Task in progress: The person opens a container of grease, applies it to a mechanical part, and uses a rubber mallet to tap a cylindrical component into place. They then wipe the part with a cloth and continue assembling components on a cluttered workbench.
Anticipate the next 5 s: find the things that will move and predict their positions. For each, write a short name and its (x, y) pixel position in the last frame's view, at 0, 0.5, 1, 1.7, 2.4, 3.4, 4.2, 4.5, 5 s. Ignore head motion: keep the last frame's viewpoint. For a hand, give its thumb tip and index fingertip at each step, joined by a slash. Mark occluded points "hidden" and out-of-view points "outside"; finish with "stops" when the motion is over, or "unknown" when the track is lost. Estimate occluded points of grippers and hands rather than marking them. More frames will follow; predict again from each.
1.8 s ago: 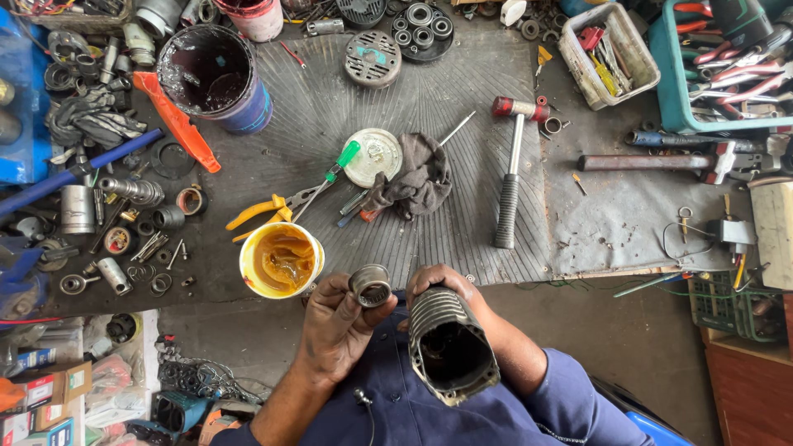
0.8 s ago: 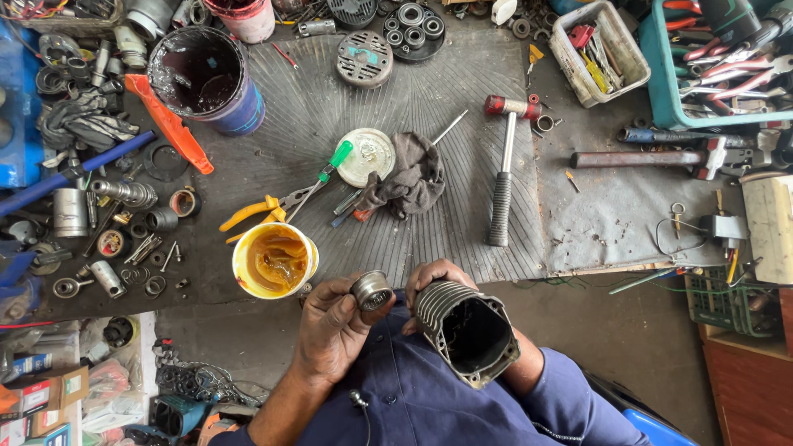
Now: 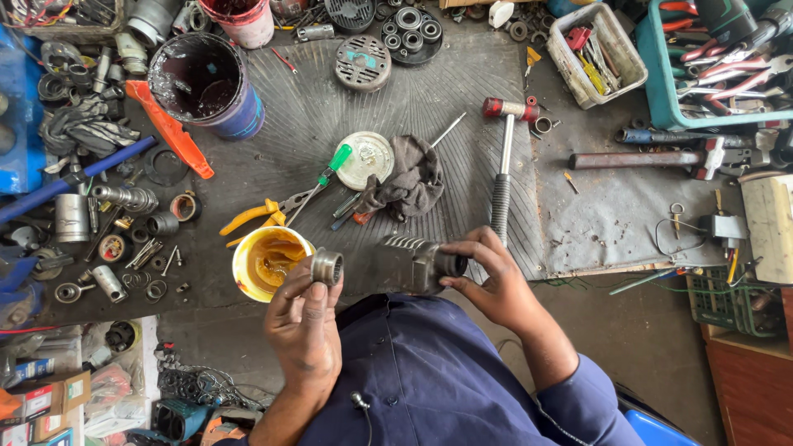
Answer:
ribbed dark metal housing: (419, 265) (422, 249) (446, 243) (444, 265) (367, 343) (372, 365) (415, 303) (438, 283) (437, 289)
small steel bearing sleeve: (327, 268) (349, 264) (352, 261) (304, 293) (271, 385) hidden hidden hidden hidden
left hand: (320, 290)/(319, 278) (340, 285)/(338, 272) (336, 278)/(338, 263) (289, 317)/(287, 301) (254, 420)/(249, 402) (290, 401)/(283, 376) (400, 397)/(385, 346) (450, 356)/(412, 321) (451, 366)/(429, 314)
right hand: (446, 286)/(446, 249) (426, 275)/(439, 260) (462, 261)/(472, 251) (475, 260)/(479, 247) (386, 318)/(360, 303) (345, 342)/(334, 329) (464, 282)/(440, 266) (484, 257)/(467, 244) (464, 243)/(453, 238)

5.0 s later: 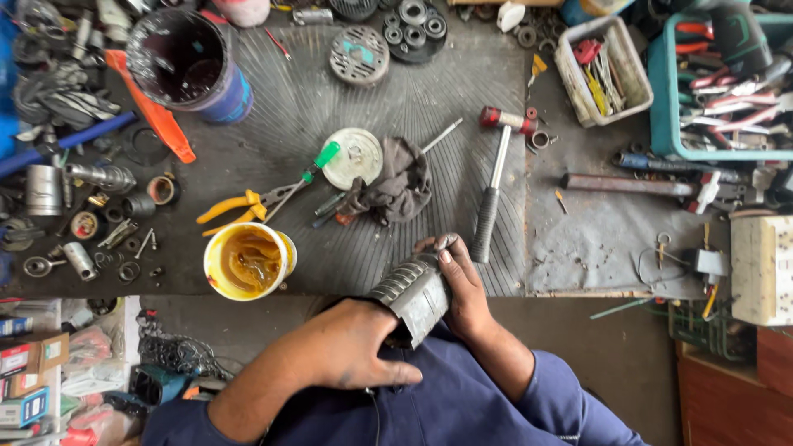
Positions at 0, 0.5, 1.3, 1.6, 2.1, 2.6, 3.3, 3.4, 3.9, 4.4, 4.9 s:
ribbed dark metal housing: (414, 297) (458, 283) (431, 285) (442, 281) (433, 274) (437, 273) (442, 286) (431, 281) (436, 294) (420, 269) (413, 274)
left hand: (415, 380)/(403, 322) (429, 392)/(433, 312) (454, 317)/(425, 242) (448, 363)/(425, 279) (374, 334)/(383, 319) (391, 318)/(392, 309) (424, 290)/(414, 246) (408, 277)/(404, 245) (411, 275)/(412, 250) (399, 261)/(400, 243) (391, 262)/(389, 239)
right hand: (445, 254)/(435, 247) (470, 235)/(440, 232) (440, 233)/(412, 247) (461, 232)/(438, 231) (451, 237)/(441, 240) (457, 231)/(445, 228) (465, 230)/(437, 233) (459, 230)/(425, 233) (411, 320)/(448, 262) (405, 303)/(422, 232) (398, 300)/(412, 238)

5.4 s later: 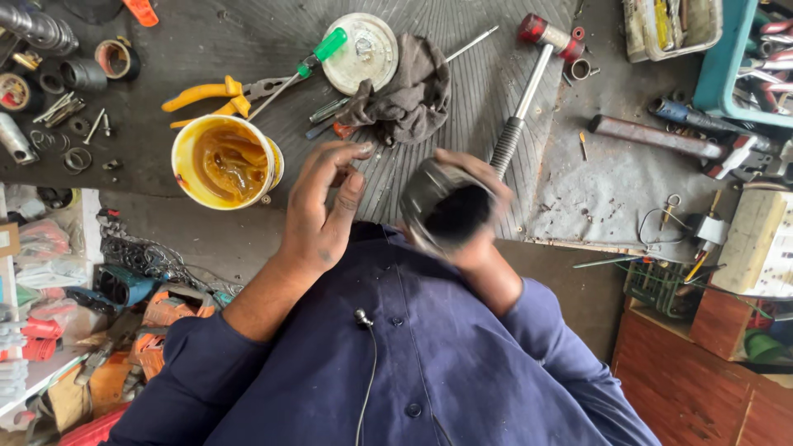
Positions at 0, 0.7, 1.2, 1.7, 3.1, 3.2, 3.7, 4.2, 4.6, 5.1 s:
ribbed dark metal housing: (447, 208) (453, 216) (420, 200) (440, 191) (449, 173) (451, 168) (438, 216) (494, 252) (559, 256) (585, 244)
small steel bearing sleeve: hidden hidden hidden hidden (344, 207) (336, 202) (345, 204) (433, 149) stops
dark grey cloth rag: (406, 95) (406, 95) (406, 95) (406, 95) (406, 95) (406, 95) (406, 95) (423, 78) (427, 88) (525, 227)
left hand: (362, 177)/(366, 149) (373, 202)/(378, 166) (366, 203)/(370, 184) (399, 245)/(396, 199) (312, 219)/(359, 173) (304, 217)/(344, 172) (356, 228)/(357, 193) (408, 147)/(436, 124) (378, 41)/(360, 38) (471, 181)/(526, 144)
right hand: (405, 218)/(460, 166) (411, 240)/(473, 179) (391, 223)/(432, 162) (400, 218)/(456, 154) (417, 207)/(476, 151) (418, 193)/(478, 144) (405, 234)/(472, 195) (448, 270)/(534, 234) (512, 269)/(602, 237) (539, 264)/(630, 217)

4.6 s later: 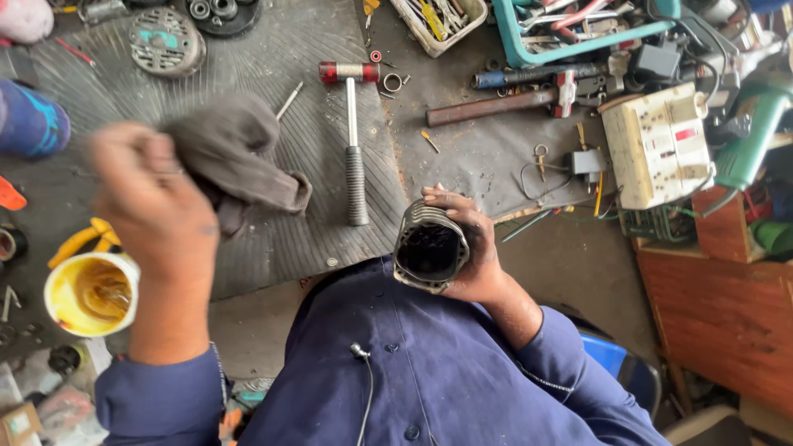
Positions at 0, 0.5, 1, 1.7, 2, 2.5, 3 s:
ribbed dark metal housing: (430, 247) (448, 226) (450, 217) (449, 236) (477, 203) (445, 227) (456, 203)
dark grey cloth rag: (235, 159) (309, 247) (356, 255) (429, 281) (427, 212) (406, 216) (420, 196)
long orange-handled screwdriver: (284, 109) (284, 109) (284, 109) (284, 109) (284, 109) (284, 109) (302, 201)
left hand: (158, 146)/(150, 148) (228, 231)/(297, 175) (334, 230)/(301, 218) (424, 297)/(414, 255) (427, 245)/(432, 232) (233, 218)/(205, 205) (270, 265)/(261, 214)
right hand: (403, 274)/(448, 216) (428, 260)/(463, 188) (430, 255)/(460, 183) (480, 260)/(424, 211) (454, 254)/(442, 163) (419, 261)/(434, 187) (437, 233)/(444, 165)

